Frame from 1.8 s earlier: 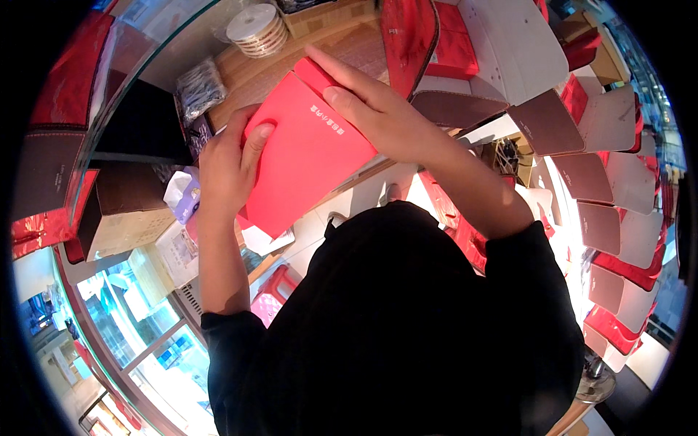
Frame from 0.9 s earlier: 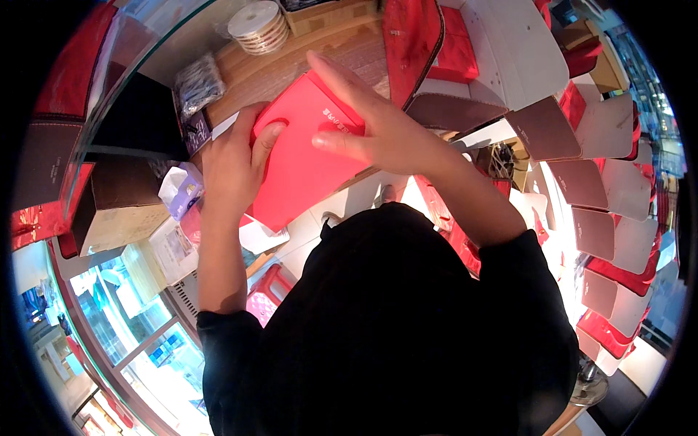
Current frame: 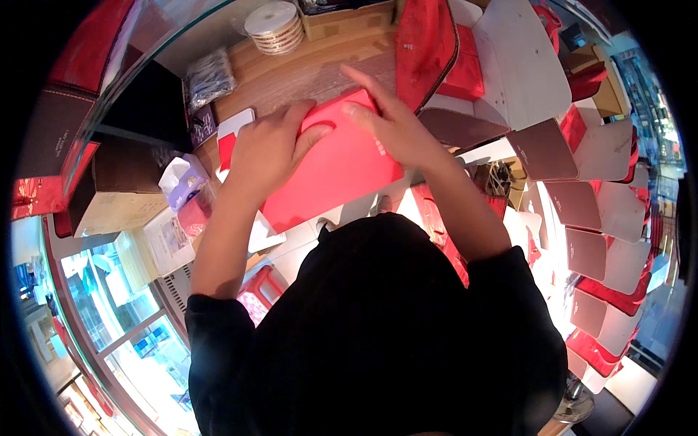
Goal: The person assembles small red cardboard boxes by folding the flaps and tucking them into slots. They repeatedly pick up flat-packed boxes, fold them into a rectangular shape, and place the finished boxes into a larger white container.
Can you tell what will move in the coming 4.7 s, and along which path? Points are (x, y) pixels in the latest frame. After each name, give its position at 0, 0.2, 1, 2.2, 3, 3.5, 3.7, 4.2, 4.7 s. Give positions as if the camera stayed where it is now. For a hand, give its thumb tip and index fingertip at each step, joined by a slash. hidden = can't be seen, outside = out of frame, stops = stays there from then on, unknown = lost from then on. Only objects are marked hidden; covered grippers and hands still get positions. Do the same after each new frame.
small red cardboard box: (330, 161) (325, 100) (316, 169) (334, 181) (337, 184) (330, 182) (331, 184) (343, 165) (340, 159)
left hand: (319, 125)/(301, 100) (252, 107)/(222, 82) (288, 158)/(242, 101) (300, 171)/(281, 125) (289, 163)/(273, 132) (278, 171)/(262, 136) (279, 174)/(266, 138) (293, 163)/(270, 128) (295, 142)/(271, 85)
right hand: (350, 111)/(353, 75) (394, 88)/(394, 75) (335, 166)/(338, 73) (359, 161)/(352, 107) (370, 145)/(369, 124) (365, 139)/(374, 125) (374, 137)/(377, 125) (376, 149)/(382, 97) (367, 144)/(366, 97)

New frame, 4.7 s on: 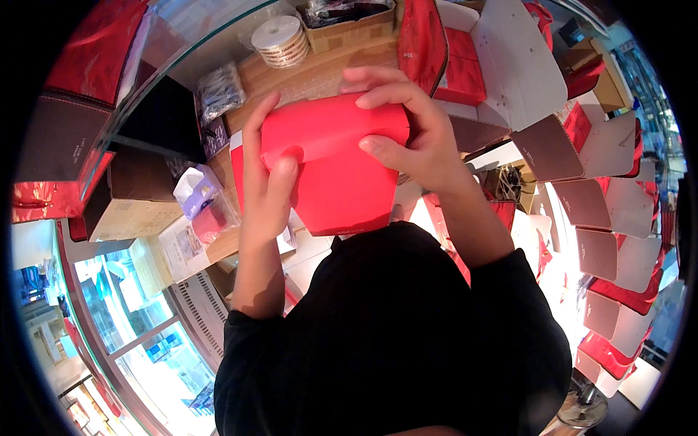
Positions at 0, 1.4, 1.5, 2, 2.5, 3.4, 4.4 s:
small red cardboard box: (338, 163) (335, 162) (333, 165) (334, 165) (338, 167) (340, 169) (361, 152)
left hand: (296, 150)/(273, 98) (283, 134)/(291, 118) (285, 133)/(291, 118) (296, 138)/(295, 120) (308, 139)/(298, 117) (303, 123)/(298, 88) (351, 159)/(318, 92)
right hand: (363, 148)/(359, 104) (354, 117)/(337, 79) (352, 123)/(331, 81) (354, 119)/(331, 82) (347, 119)/(337, 93) (364, 145)/(345, 103) (401, 153)/(392, 120)

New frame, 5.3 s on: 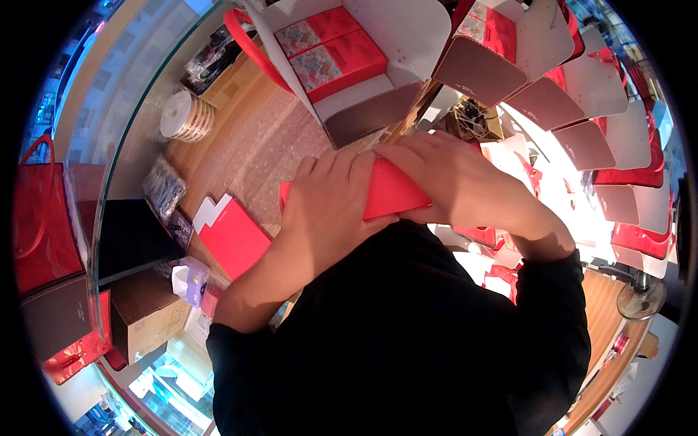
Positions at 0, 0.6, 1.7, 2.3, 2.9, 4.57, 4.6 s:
small red cardboard box: (365, 191) (426, 43) (342, 81) (341, 90) (341, 94) (382, 89) (382, 89)
red gift bag with white lining: (340, 65) (340, 65) (343, 62) (338, 64) (336, 56) (348, 54) (352, 52)
left hand: (388, 218)/(369, 152) (295, 74)/(280, 25) (261, 107)/(261, 79) (266, 106)/(274, 81) (268, 110)/(276, 87) (250, 26)/(234, 19) (240, 30)/(222, 23)
right hand: (412, 204)/(389, 146) (470, 44)/(459, 25) (375, 87)/(348, 60) (360, 99)/(341, 80) (356, 107)/(327, 90) (413, 30)/(410, 8) (424, 39)/(422, 16)

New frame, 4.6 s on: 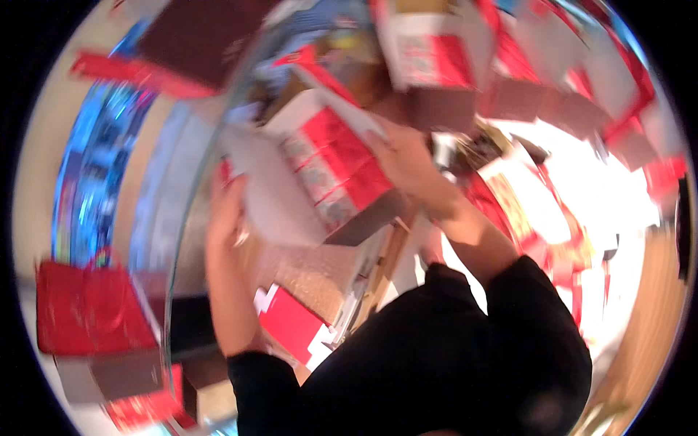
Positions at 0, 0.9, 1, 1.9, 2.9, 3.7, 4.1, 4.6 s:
red gift bag with white lining: (327, 169) (490, 353) (510, 364) (586, 326) (582, 257) (595, 337) (578, 345) (567, 332)
red gift bag with white lining: hidden (554, 335) (554, 335) (554, 335) (573, 340) outside outside (569, 420)
red gift bag with white lining: hidden (546, 429) (546, 429) (541, 403) stops
left hand: (243, 176)/(230, 166) (383, 390)/(400, 356) (420, 401)/(435, 371) (608, 361)/(603, 347) (616, 367)/(634, 336) (601, 339)/(602, 331) (568, 341)/(570, 336) (543, 328)/(543, 327)
right hand: (366, 144)/(359, 121) (548, 435)/(562, 430) outside/(576, 435) (527, 395)/(530, 392) (561, 364)/(563, 359) outside outside outside

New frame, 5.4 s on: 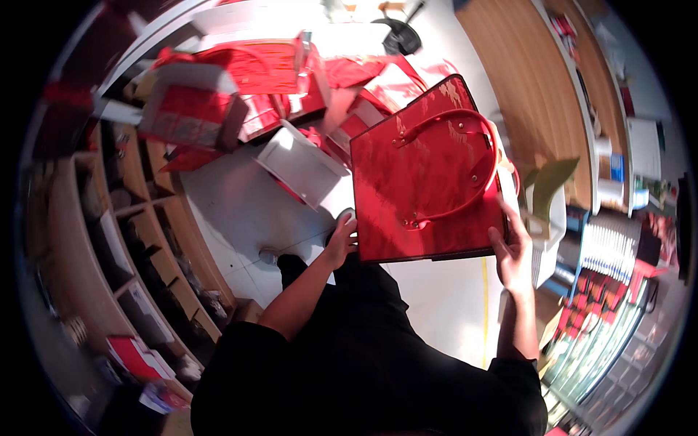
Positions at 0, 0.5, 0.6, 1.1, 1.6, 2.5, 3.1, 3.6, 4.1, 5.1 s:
red gift bag with white lining: (428, 177) (103, 340) (91, 343) (47, 260) (51, 214) (28, 227) (27, 237) stops
small red cardboard box: (133, 358) (133, 358) (133, 358) (133, 358) (133, 358) (133, 358) (135, 358) (131, 353) (93, 367) (112, 347)
left hand: (352, 220)/(355, 215) (126, 299)/(124, 269) (106, 326)/(97, 293) (104, 308)/(104, 275) (67, 251)/(71, 253) (56, 241)/(55, 244) (155, 369)/(152, 367) (165, 376)/(162, 375) (108, 391)/(106, 398) (110, 365)/(111, 361)

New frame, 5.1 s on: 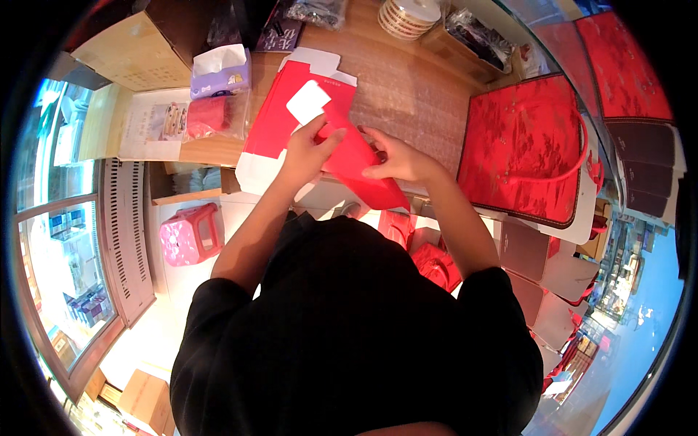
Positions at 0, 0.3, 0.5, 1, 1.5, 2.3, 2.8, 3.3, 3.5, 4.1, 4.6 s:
small red cardboard box: (354, 158) (421, 133) (448, 129) (442, 144) (436, 154) (489, 196) (475, 206) (472, 194) (476, 186) (447, 162) (428, 168)
left hand: (344, 133)/(340, 120) (441, 131)/(445, 88) (424, 105)/(410, 39) (422, 163)/(398, 99) (411, 165)/(387, 94) (457, 186)/(464, 80) (457, 164)/(453, 82) (446, 157)/(467, 121) (465, 160)/(484, 84) (454, 121)/(444, 64) (433, 107)/(413, 87)
right hand: (365, 174)/(358, 134) (439, 166)/(444, 129) (476, 163)/(482, 139) (442, 160)/(473, 130) (443, 180)/(461, 128) (495, 207)/(538, 145) (489, 196)/(524, 161) (497, 195)/(516, 162) (495, 187)/(517, 161) (486, 156)/(497, 107) (501, 146)/(492, 106)

